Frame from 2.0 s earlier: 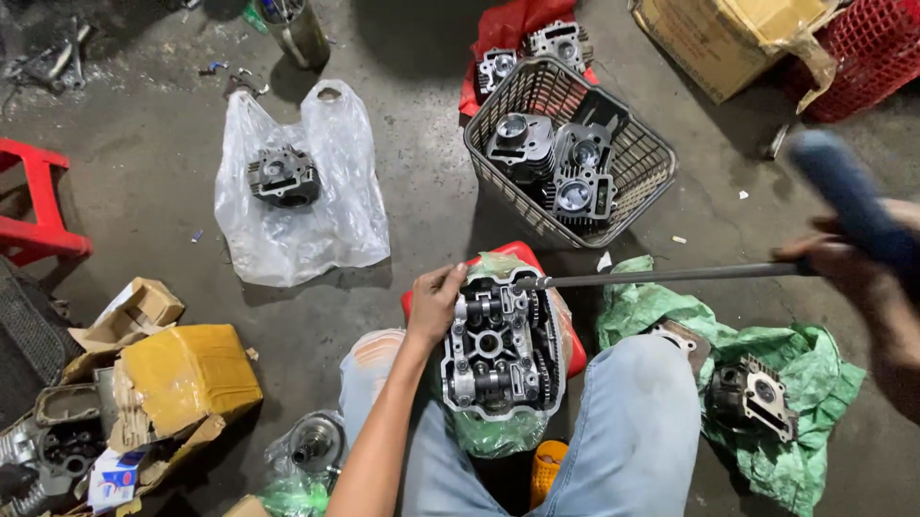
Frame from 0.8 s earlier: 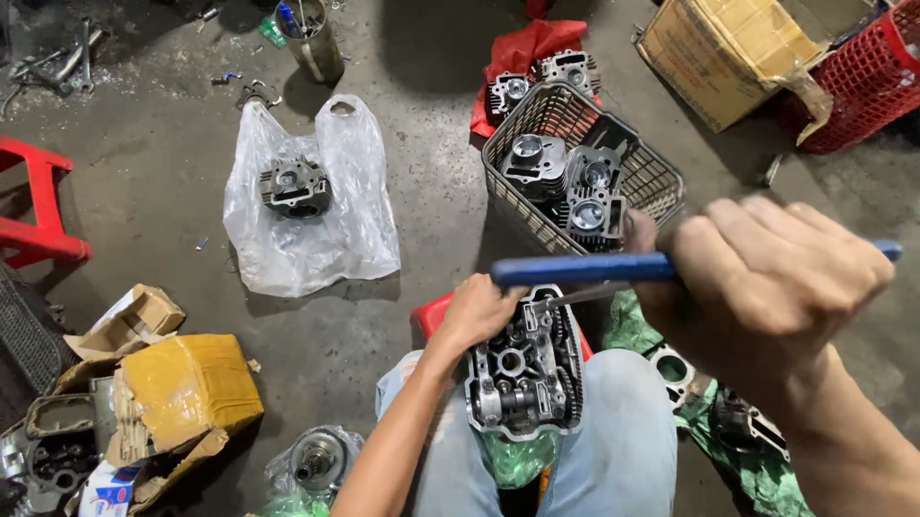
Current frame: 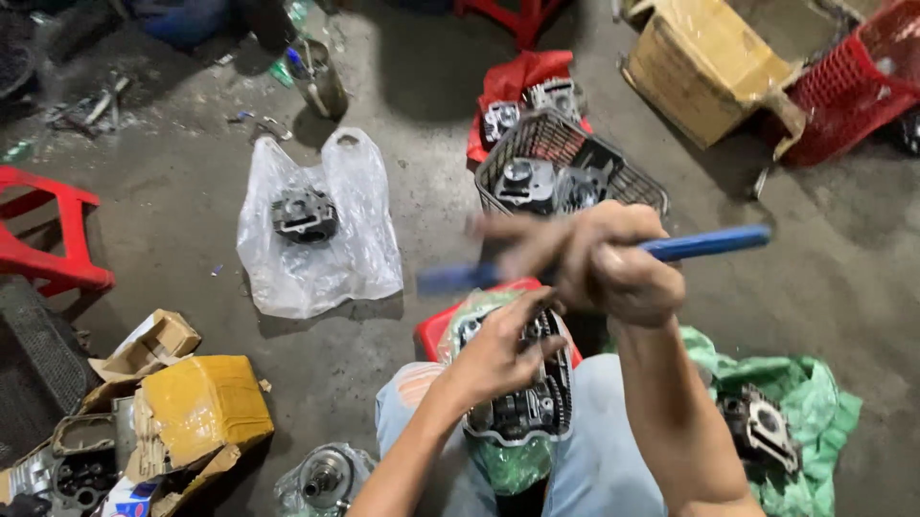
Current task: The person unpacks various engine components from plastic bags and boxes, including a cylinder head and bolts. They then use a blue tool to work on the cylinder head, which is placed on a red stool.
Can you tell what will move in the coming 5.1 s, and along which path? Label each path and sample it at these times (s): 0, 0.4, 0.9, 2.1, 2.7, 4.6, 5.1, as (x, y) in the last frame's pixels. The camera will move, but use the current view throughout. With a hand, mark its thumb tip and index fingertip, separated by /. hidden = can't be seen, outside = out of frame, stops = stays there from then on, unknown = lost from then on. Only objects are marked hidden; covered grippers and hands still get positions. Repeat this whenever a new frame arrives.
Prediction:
blue T-handle socket wrench: (592, 260) (690, 277) (537, 251) (542, 249) (521, 307) hidden hidden
left hand: (561, 341)/(550, 317) (557, 321)/(573, 298) (481, 320)/(491, 290) (481, 319)/(494, 296) (456, 282)/(484, 306) (525, 307)/(518, 278) (512, 286)/(522, 285)
right hand: (602, 269)/(573, 299) (639, 309)/(624, 227) (492, 281)/(484, 245) (507, 274)/(526, 258) (451, 265)/(491, 316) unknown

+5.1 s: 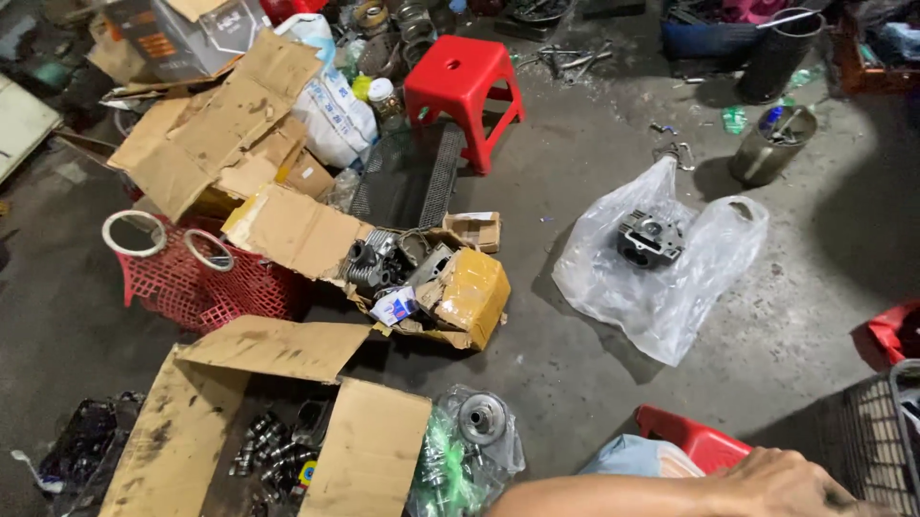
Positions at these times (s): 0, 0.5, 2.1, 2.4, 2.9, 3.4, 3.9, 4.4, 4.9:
left hand: (866, 514)/(848, 515) outside (792, 446)/(733, 474) outside outside outside (818, 465)/(795, 469) (846, 501)/(817, 482) outside

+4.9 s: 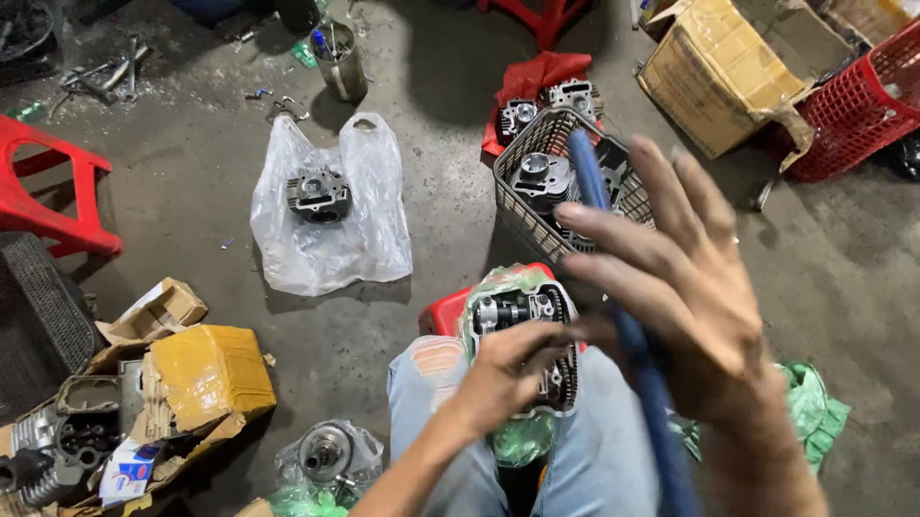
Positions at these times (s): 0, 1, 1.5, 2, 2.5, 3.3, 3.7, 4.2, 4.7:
blue T-handle socket wrench: (630, 327) (554, 390) (582, 361) (562, 381) (572, 434) (560, 462) (581, 436) (568, 421) (659, 410)
left hand: (552, 361)/(566, 337) (493, 274)/(496, 281) (509, 282)/(498, 275) (516, 396)/(530, 379) (500, 415)/(521, 399) (477, 275)/(473, 257) (520, 283)/(502, 276) (517, 433)/(529, 396) (561, 417)/(598, 402)
right hand: (563, 324)/(563, 270) (510, 368)/(546, 349) (528, 410)/(548, 408) (501, 405)/(488, 327) (581, 433)/(519, 373) (536, 419)/(524, 382) (501, 499)/(521, 477) (526, 458)/(516, 407) (675, 433)/(680, 380)

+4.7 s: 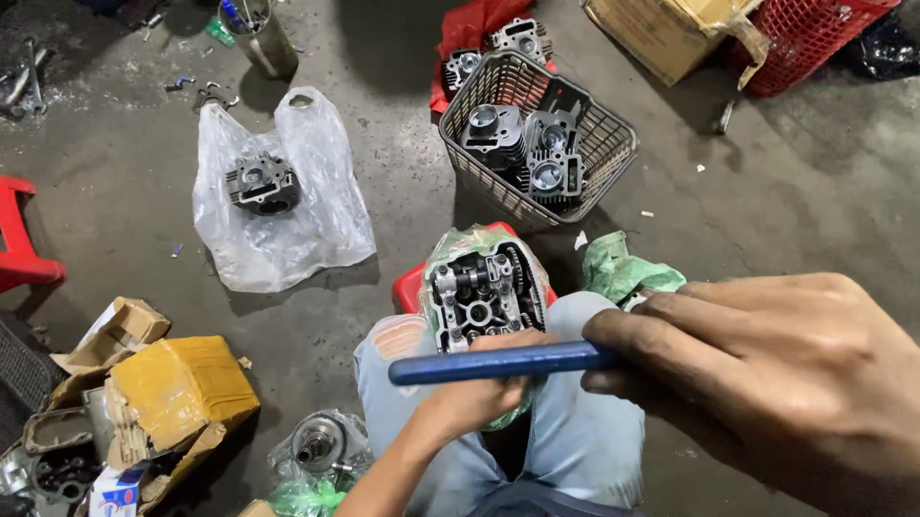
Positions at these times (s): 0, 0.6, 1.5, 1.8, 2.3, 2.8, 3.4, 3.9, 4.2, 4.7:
blue T-handle socket wrench: (604, 355) (646, 389) (651, 327) (667, 344) (604, 299) (612, 296) (601, 273) (591, 279) (589, 262) (601, 272)
left hand: (521, 374)/(555, 354) (535, 374)/(557, 359) (454, 236)/(449, 231) (543, 394)/(559, 363) (528, 324)/(547, 304) (521, 338)/(544, 303) (542, 321)/(545, 308) (536, 334)/(543, 313) (536, 321)/(537, 304) (555, 300)/(562, 287)
right hand: (600, 383)/(599, 326) (630, 395)/(616, 341) (666, 284)/(645, 259) (687, 370)/(640, 362) (552, 279)/(543, 252) (646, 288)/(565, 243) (592, 324)/(592, 267) (595, 293)/(591, 252) (577, 283)/(598, 240) (628, 258)/(580, 259)

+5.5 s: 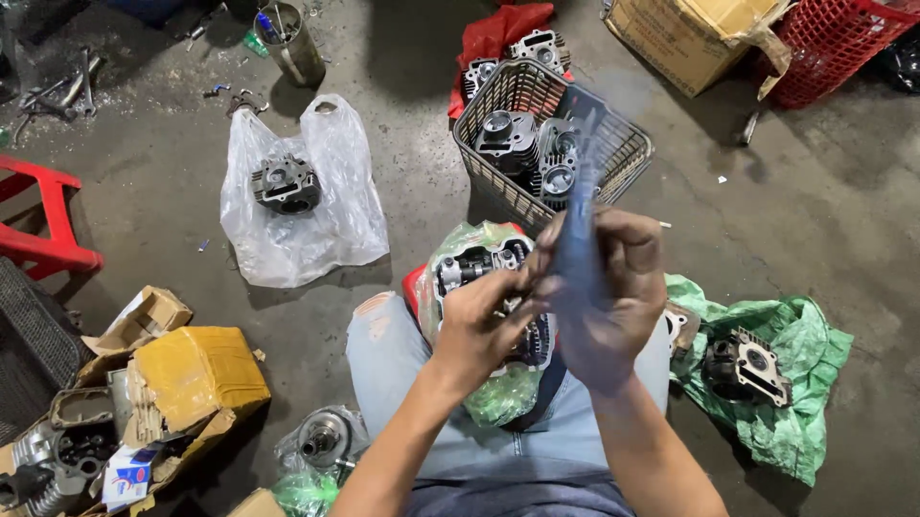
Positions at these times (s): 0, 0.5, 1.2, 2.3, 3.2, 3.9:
blue T-handle socket wrench: (579, 247) (575, 229) (617, 321) (571, 348) (580, 350) (611, 333)
left hand: (541, 304)/(542, 291) (544, 310)/(552, 291) (545, 355)/(573, 339) (540, 366)/(540, 345) (537, 377)/(539, 350) (532, 372)/(546, 356)
right hand: (575, 262)/(578, 226) (555, 267)/(550, 228) (573, 332)/(595, 292) (587, 353)/(564, 319) (565, 354)/(579, 332) (603, 325)/(572, 306)

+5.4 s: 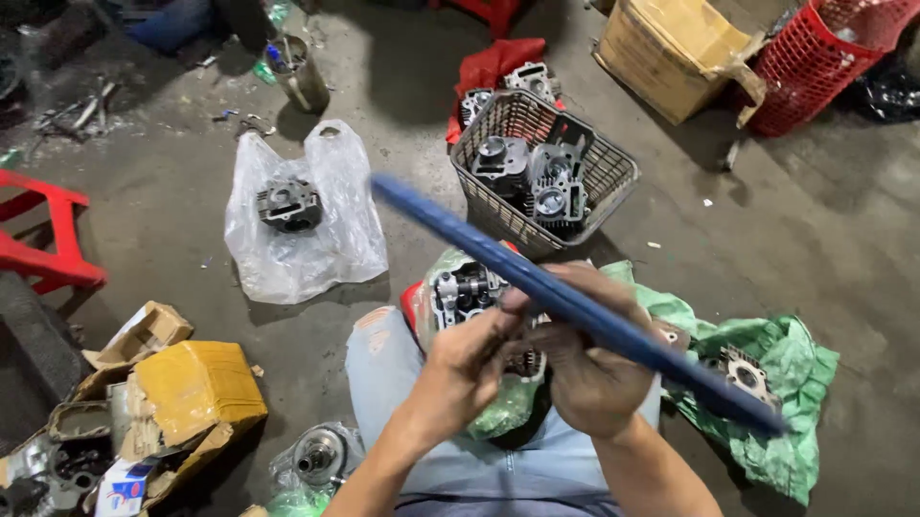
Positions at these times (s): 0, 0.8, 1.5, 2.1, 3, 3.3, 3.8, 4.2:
blue T-handle socket wrench: (568, 304) (472, 271) (462, 291) (454, 268) (451, 252) (439, 298) (442, 282) (465, 271)
left hand: (506, 349)/(520, 332) (458, 320)/(462, 321) (465, 331)/(459, 317) (468, 313)/(456, 318) (464, 315)/(456, 301) (458, 308)/(466, 299) (447, 312)/(453, 328) (458, 316)/(459, 314)
right hand: (523, 323)/(551, 279) (442, 293)/(446, 286) (452, 275)/(433, 302) (449, 269)/(442, 261) (482, 242)/(463, 215) (472, 288)/(467, 267) (471, 300)/(466, 274) (485, 288)/(473, 249)

